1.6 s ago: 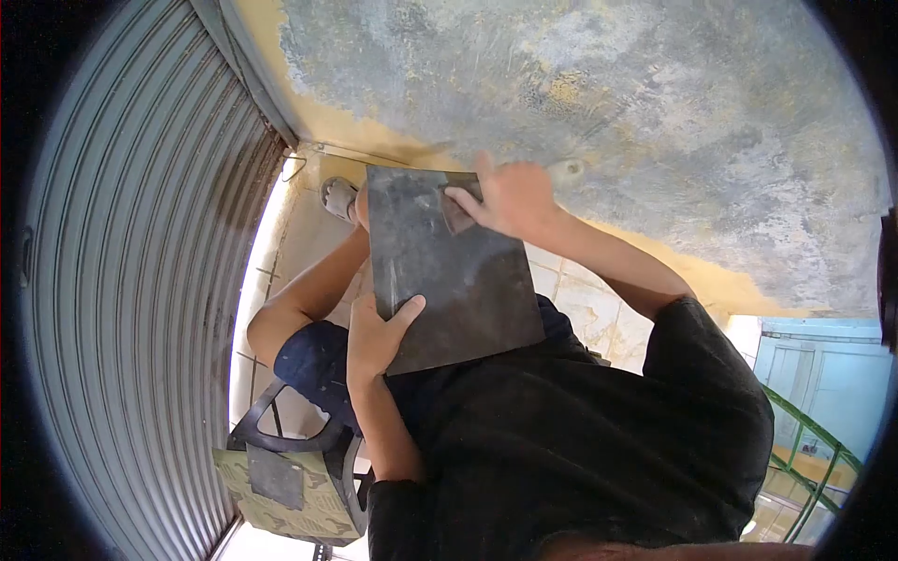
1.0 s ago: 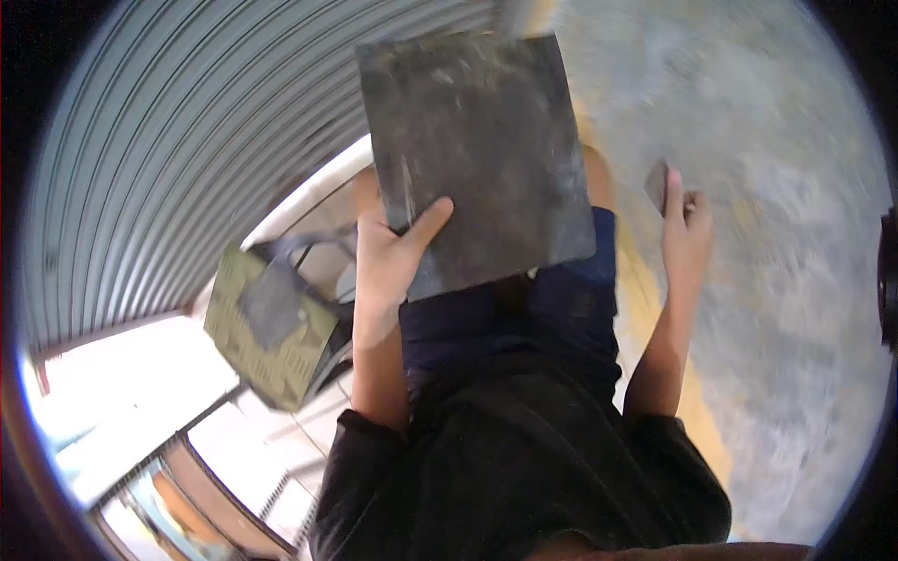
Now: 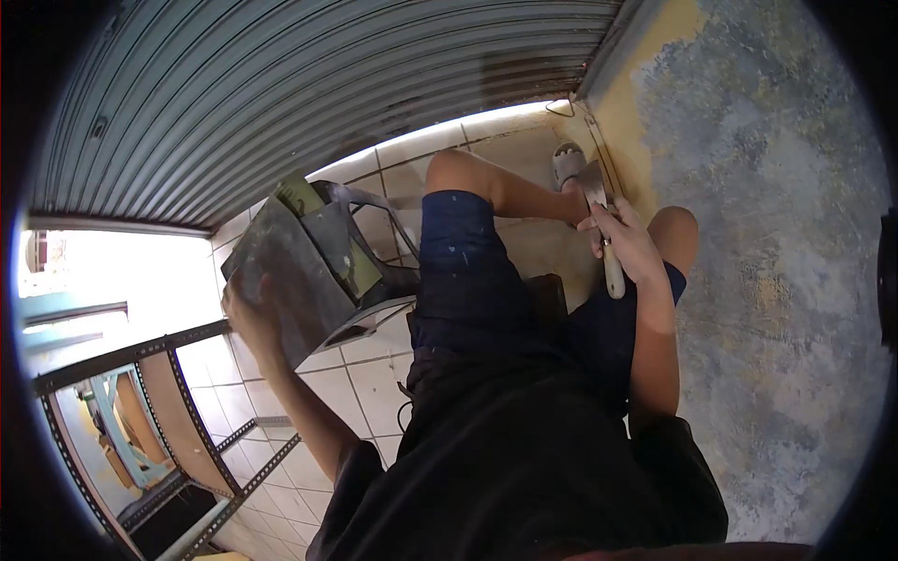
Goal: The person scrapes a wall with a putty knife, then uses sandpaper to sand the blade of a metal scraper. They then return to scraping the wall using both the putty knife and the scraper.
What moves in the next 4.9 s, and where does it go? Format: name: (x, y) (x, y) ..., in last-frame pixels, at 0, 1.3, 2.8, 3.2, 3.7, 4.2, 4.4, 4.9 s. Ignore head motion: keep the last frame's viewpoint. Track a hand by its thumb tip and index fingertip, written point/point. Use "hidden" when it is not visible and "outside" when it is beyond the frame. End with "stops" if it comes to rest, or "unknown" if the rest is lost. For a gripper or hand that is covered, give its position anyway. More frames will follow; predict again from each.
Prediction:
large dark sandpaper sheet: (288, 280) (277, 298) stops
putty knife with wooden handle: (600, 217) (633, 227) (687, 314) (677, 355) (692, 383) (672, 525) (593, 509) (566, 483)
small dark square sheet: (328, 236) hidden (650, 302) (646, 335) (674, 358) (708, 427) (706, 437) (708, 412)
left hand: (269, 279)/(239, 273) (333, 134)/(324, 159) (630, 277)/(629, 277) (643, 306)/(642, 311) (681, 345)/(669, 344) (707, 416)/(700, 405) (708, 423)/(700, 412) (714, 409)/(704, 398)
right hand: (596, 204)/(591, 205) (627, 221)/(620, 214) (673, 307)/(680, 310) (663, 345)/(668, 346) (686, 372)/(687, 372) (675, 520)/(671, 511) (598, 501)/(585, 499) (570, 478)/(557, 493)

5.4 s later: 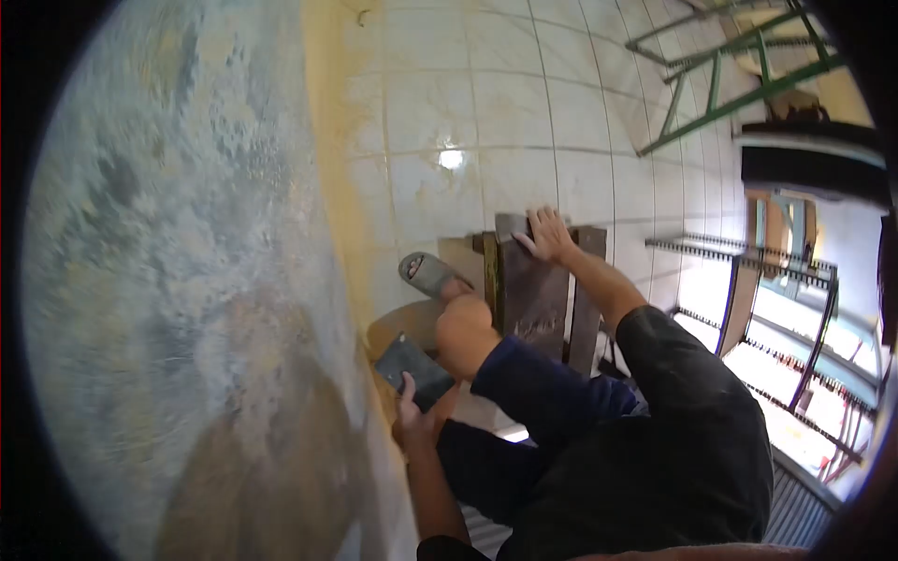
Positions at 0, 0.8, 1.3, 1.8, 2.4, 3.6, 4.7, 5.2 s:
putty knife with wooden handle: (522, 229) (623, 456) (652, 482) (660, 463) (635, 494) (600, 488) (755, 182) (698, 238)
small dark square sheet: (413, 372) (413, 482) (442, 503) (553, 540) (522, 531) (525, 527) (670, 341) (437, 18)
left hand: (403, 376)/(414, 367) (414, 494)/(409, 470) (447, 516)/(432, 487) (563, 553)/(538, 530) (530, 544)/(504, 520) (530, 540)/(510, 512) (722, 350)/(607, 326) outside/(396, 48)
right hand: (517, 233)/(531, 211) (621, 461)/(616, 456) (648, 488)/(638, 486) (663, 464)/(653, 468) (654, 479)/(642, 480) (592, 494)/(589, 493) (754, 196)/(750, 208) (693, 247)/(691, 253)

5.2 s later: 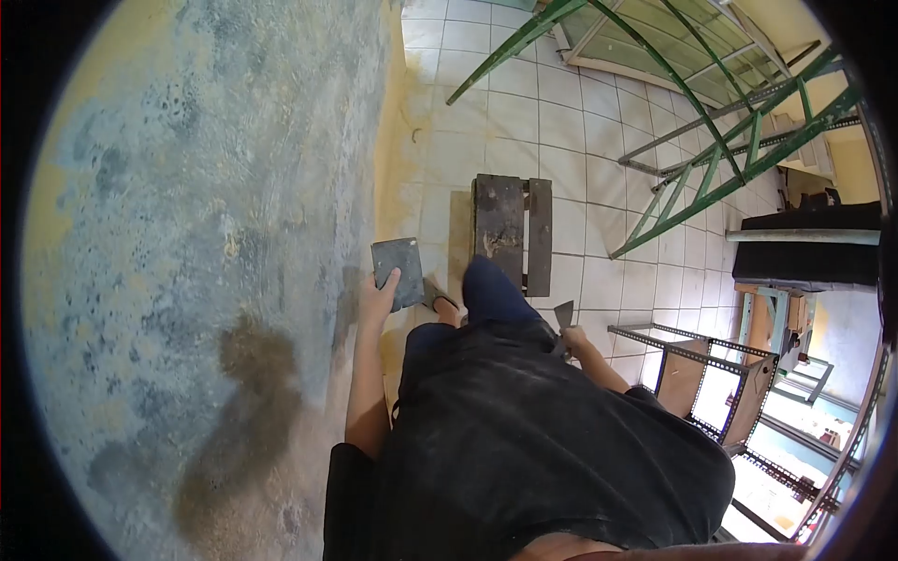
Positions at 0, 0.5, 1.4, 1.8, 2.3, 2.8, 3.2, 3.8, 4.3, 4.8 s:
putty knife with wooden handle: (565, 324) (535, 203) (500, 151) (492, 159) (489, 167) hidden hidden hidden (414, 172) (407, 182)
small dark square sheet: (398, 273) (385, 217) (417, 172) (417, 173) (405, 184) (412, 207) (411, 224) (408, 234) (409, 213) (413, 202)
low dark wooden bench: (511, 234) (511, 234) (519, 243) (518, 235) (487, 239) (475, 227) (474, 222) (472, 213) stops
left hand: (398, 270)/(394, 273) (384, 211)/(383, 217) (416, 167)/(406, 171) (414, 173)/(395, 166) (400, 182)/(397, 179) (404, 203)/(402, 201) (406, 222)/(403, 218) (400, 233)/(396, 230) (402, 210)/(398, 209) (404, 202)/(401, 200)
right hand: (559, 329)/(559, 332) (530, 218)/(532, 211) (497, 160)/(509, 155) (499, 169)/(502, 161) (498, 171)/(502, 166) (503, 175)/(507, 170) (497, 162)/(503, 159) (426, 141)/(425, 137) (411, 166)/(409, 164) (407, 173)/(407, 169)

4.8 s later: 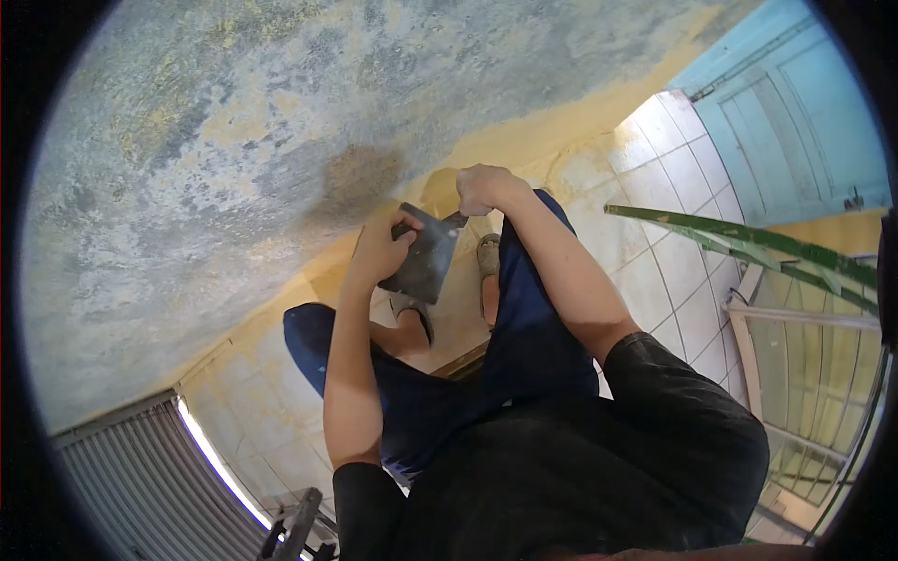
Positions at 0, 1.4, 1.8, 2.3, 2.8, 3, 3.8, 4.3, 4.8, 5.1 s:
putty knife with wooden handle: (456, 219) (487, 201) (491, 208) (471, 218) (453, 239) (460, 236) (483, 251) (444, 265) (453, 232) (517, 190)
small dark square sheet: (422, 254) (508, 253) (512, 257) (497, 263) (493, 274) (496, 277) (523, 291) (481, 318) (386, 383) (376, 395)
low dark wooden bench: (463, 365) (463, 365) (463, 365) (476, 356) (466, 371) (465, 371) (489, 360) stops
left hand: (412, 237)/(413, 228) (393, 512)/(398, 521) (434, 482)/(438, 492) (435, 468)/(439, 478) (453, 470)/(457, 479) (445, 470)/(447, 478) (421, 498)/(418, 505) (364, 379)/(354, 372) (356, 375)/(338, 359) (340, 401)/(324, 380)
right hand: (473, 206)/(480, 203) (510, 222)/(512, 201) (510, 226)/(516, 207) (494, 233)/(495, 214) (482, 232)/(480, 229) (487, 236)/(485, 225) (521, 265)/(515, 239) (482, 285)/(478, 262) (478, 248)/(483, 247) (524, 197)/(528, 189)

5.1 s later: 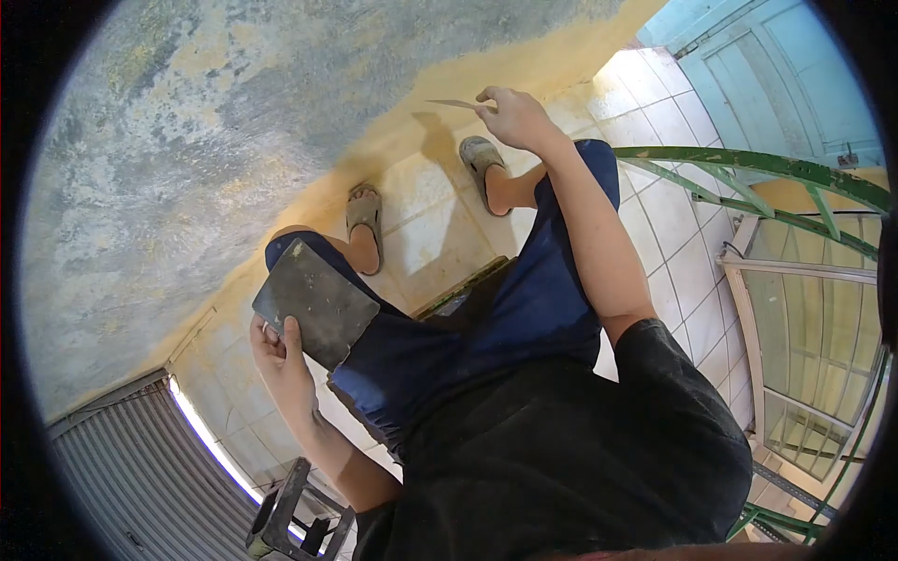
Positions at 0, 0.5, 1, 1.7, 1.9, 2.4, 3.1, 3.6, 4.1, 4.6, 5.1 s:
putty knife with wooden handle: (471, 105) (454, 88) (445, 74) (444, 68) (444, 70) (445, 69) (441, 64) (438, 78) (443, 69) stops
small dark square sheet: (317, 304) (310, 319) (356, 304) stops
left hand: (286, 319)/(273, 300) (270, 321)/(253, 316) (343, 201)/(323, 180) (437, 76)/(450, 91) (446, 71)/(461, 83) (447, 73)/(461, 80) (447, 69)/(462, 75) (446, 73)/(453, 79) (447, 76)/(460, 83) stops
right hand: (477, 109)/(484, 106) (461, 99)/(467, 97) (450, 86)/(457, 85) (453, 77)/(462, 83) (451, 79)/(460, 86) (451, 75)/(458, 80) (448, 71)/(457, 73) (442, 79)/(452, 86) (450, 76)/(459, 80) stops

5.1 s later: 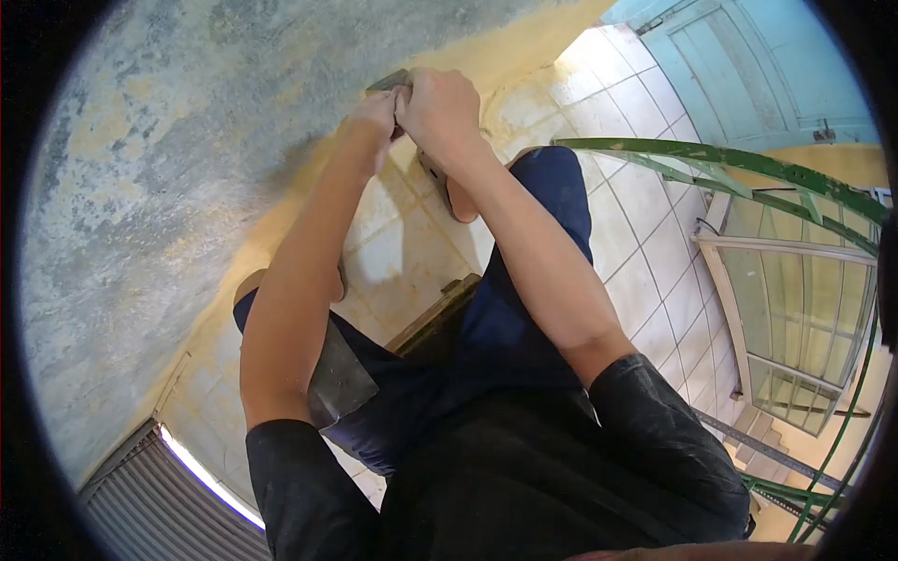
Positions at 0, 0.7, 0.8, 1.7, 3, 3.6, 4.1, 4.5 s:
putty knife with wooden handle: (398, 81) (397, 89) (398, 89) (407, 94) (413, 103) (416, 95) (371, 146) (413, 88)
left hand: (399, 86)/(412, 100) (395, 98)/(411, 102) (399, 100)/(413, 104) (403, 111)/(415, 116) (412, 117)/(425, 123) (421, 109)/(437, 110) (367, 152)/(376, 155) (330, 146)/(311, 149)
right hand: (404, 90)/(417, 95) (407, 102)/(416, 106) (407, 100)/(416, 103) (411, 110)/(420, 114) (419, 117)/(428, 115) (421, 103)/(430, 103) (371, 155)/(386, 144) (418, 100)/(423, 99)

